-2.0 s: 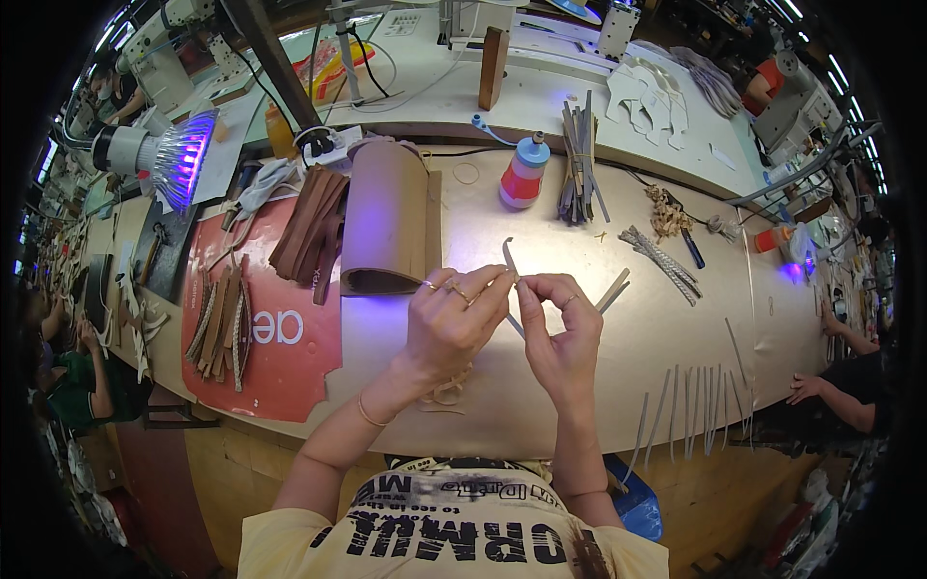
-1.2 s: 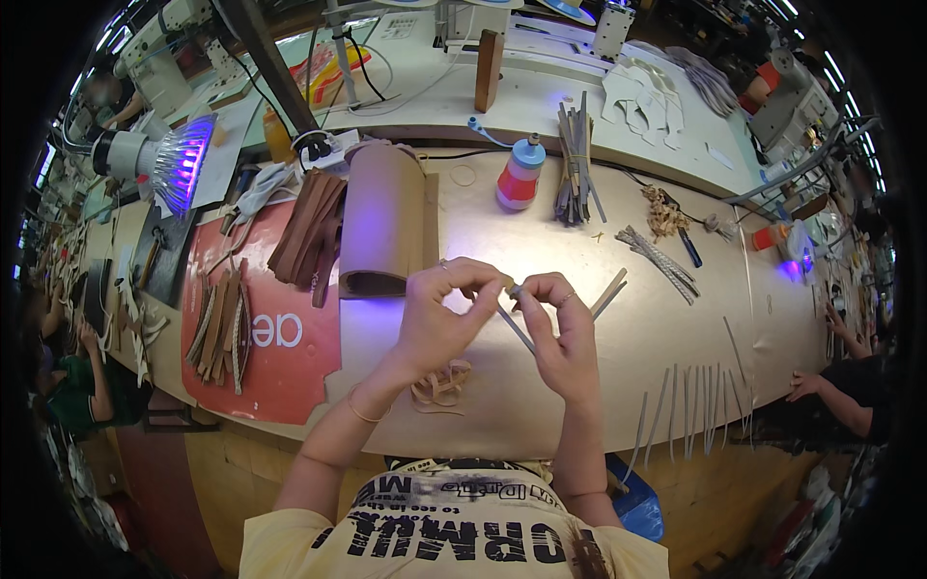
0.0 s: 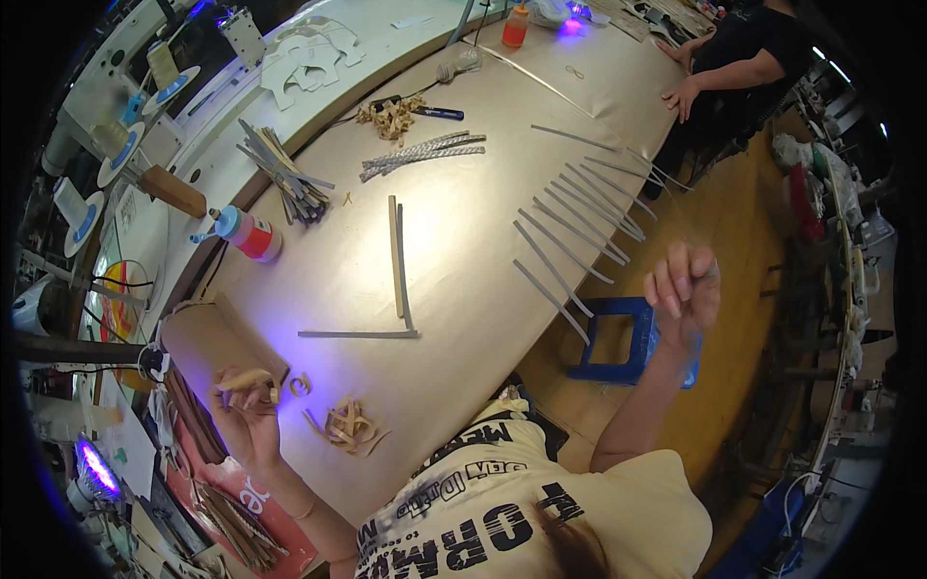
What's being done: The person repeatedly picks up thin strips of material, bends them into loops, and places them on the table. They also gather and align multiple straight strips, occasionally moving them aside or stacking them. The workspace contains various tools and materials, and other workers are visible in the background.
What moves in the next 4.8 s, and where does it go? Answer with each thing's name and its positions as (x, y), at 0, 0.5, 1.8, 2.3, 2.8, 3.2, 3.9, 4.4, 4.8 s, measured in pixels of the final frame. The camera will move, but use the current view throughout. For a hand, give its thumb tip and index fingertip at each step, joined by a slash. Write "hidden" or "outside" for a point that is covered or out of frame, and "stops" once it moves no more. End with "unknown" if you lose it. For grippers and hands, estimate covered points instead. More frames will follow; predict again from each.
thin gray strip: (692, 316) (528, 310) (531, 340) stops
thin gray strip: (359, 334) (359, 334) (359, 334) (328, 333) (318, 377) (243, 387) (241, 367) stops
tan backing paper strip: (246, 382) (281, 402) hidden hidden hidden hidden hidden hidden hidden
left hand: (214, 380)/(215, 375) (245, 402)/(255, 405) (299, 435)/(291, 433) (302, 381)/(295, 374) (283, 377)/(289, 360) (285, 385)/(265, 371) (304, 382)/(281, 367) stops
right hand: (683, 278)/(670, 260) (525, 301)/(544, 287) (365, 339)/(343, 320) (356, 334)/(333, 318) (338, 371)/(320, 352) (306, 377)/(300, 364) (306, 372)/(298, 362) stops

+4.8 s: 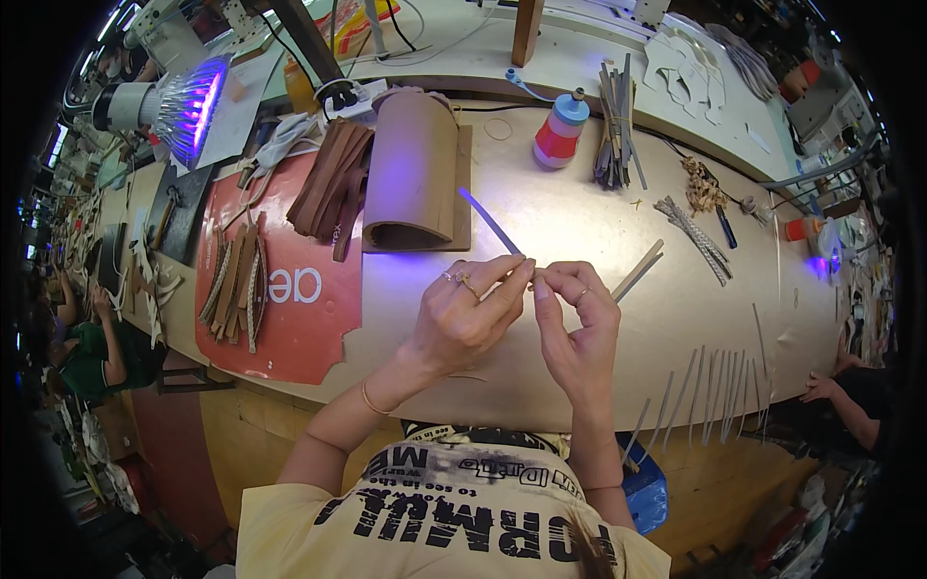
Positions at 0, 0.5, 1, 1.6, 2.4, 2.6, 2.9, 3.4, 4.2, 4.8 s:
thin gray strip: (495, 226) (501, 250) (434, 233) (413, 235) (602, 373) (611, 418) (613, 412) (614, 435) stops
tan backing paper strip: hidden hidden (576, 290) (521, 316) hidden hidden hidden hidden hidden hidden
pile of tan paper peelings: (465, 349) (465, 349) (465, 349) (465, 349) (465, 349) (471, 344) (461, 338) (422, 294) (460, 301) (574, 228)
clump of curly tan paper scraps: (702, 187) (702, 187) (702, 187) (702, 187) (702, 187) (702, 187) (702, 187) (702, 187) (680, 169) (650, 201)
left hand: (513, 289)/(526, 263) (513, 288)/(522, 265) (339, 212)/(349, 204) (293, 233)/(308, 220) (499, 367)/(508, 301) (491, 365)/(497, 317) (476, 337)/(471, 332) (434, 293)/(425, 294) (479, 295)/(465, 302) (578, 183)/(601, 176)
right hand: (537, 289)/(532, 276) (530, 290)/(533, 281) (655, 321)/(636, 325) (531, 335)/(524, 336) (600, 380)/(585, 384) (619, 407)/(597, 426) (622, 405)/(604, 438) (512, 297)/(540, 273) (674, 164)/(682, 167) (620, 187)/(614, 189)

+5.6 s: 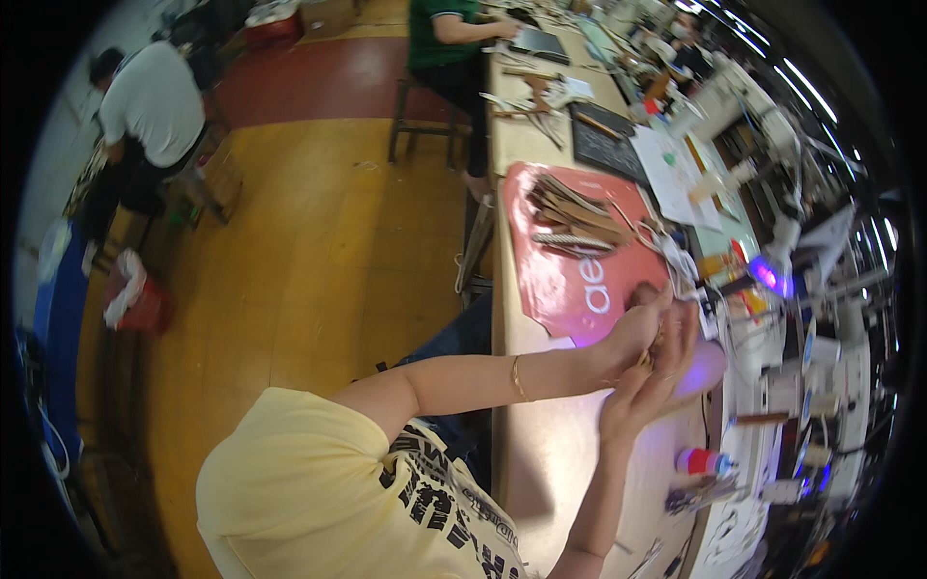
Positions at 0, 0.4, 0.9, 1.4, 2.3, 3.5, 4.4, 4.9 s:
pile of tan paper peelings: (647, 356) (562, 228) (474, 127) (250, 240) (118, 291) hidden hidden hidden
clump of curly tan paper scraps: (647, 356) (552, 219) (462, 121) (247, 238) (116, 292) hidden hidden hidden
small tan paper curl: (595, 421) (595, 421) (595, 421) (595, 421) (595, 421) (595, 421) (586, 474) (602, 563)
left hand: (668, 290)/(678, 324) (578, 190)/(627, 203) (419, 121)/(463, 124) (184, 214)/(199, 196) (247, 380)/(264, 382) (403, 356)/(417, 365) (501, 419)/(542, 414) (501, 406)/(543, 403)
right hand: (637, 359)/(664, 313) (630, 193)/(635, 171) (487, 69)/(473, 104) (174, 195)/(176, 199) (115, 264)/(132, 272) (275, 383)/(274, 380) (587, 470)/(588, 476) outside

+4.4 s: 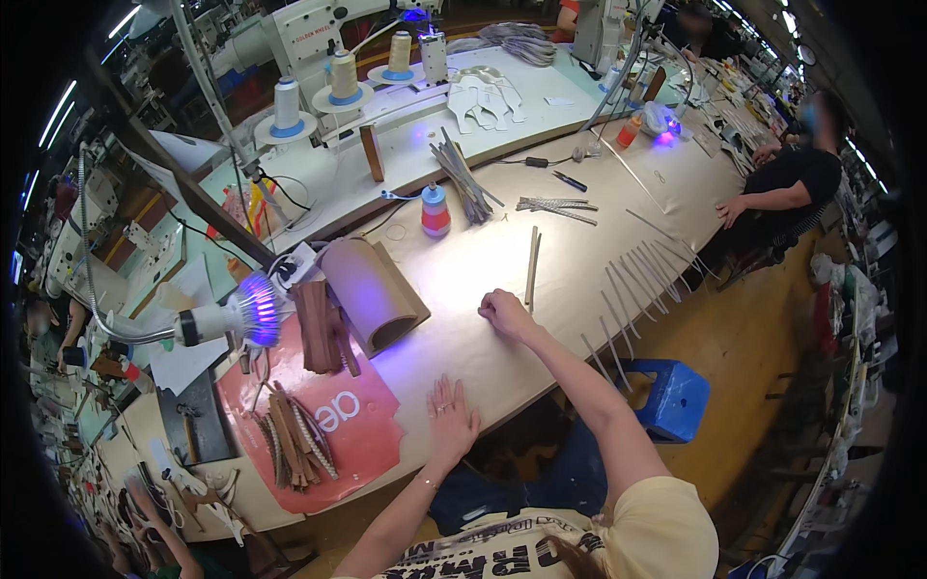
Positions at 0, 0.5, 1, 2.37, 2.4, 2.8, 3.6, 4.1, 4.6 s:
thin gray strip: (598, 365) (598, 365) (598, 365) (598, 365) (598, 365) (598, 365) (602, 367) (589, 346) (599, 346)
small tan paper curl: (484, 310) (559, 244) (613, 193) stops
silver braided strip: hidden hidden (540, 202) (396, 266) (396, 267) (431, 276) (611, 329) (499, 351) (498, 346)
left hand: (476, 409)/(456, 382) (467, 417)/(448, 388) (464, 414)/(450, 391) (328, 495)/(329, 478) (326, 491)/(328, 474) (400, 479)/(393, 473) (582, 343)/(579, 331) (471, 335)/(456, 323) (503, 370)/(484, 341)
right hand: (481, 313)/(485, 306) (588, 193)/(594, 182) (535, 202)/(540, 198) (426, 261)/(412, 259) (428, 263)/(414, 261) (457, 274)/(447, 266) (615, 335)/(614, 331) (583, 361)/(587, 345) (602, 360)/(599, 346)

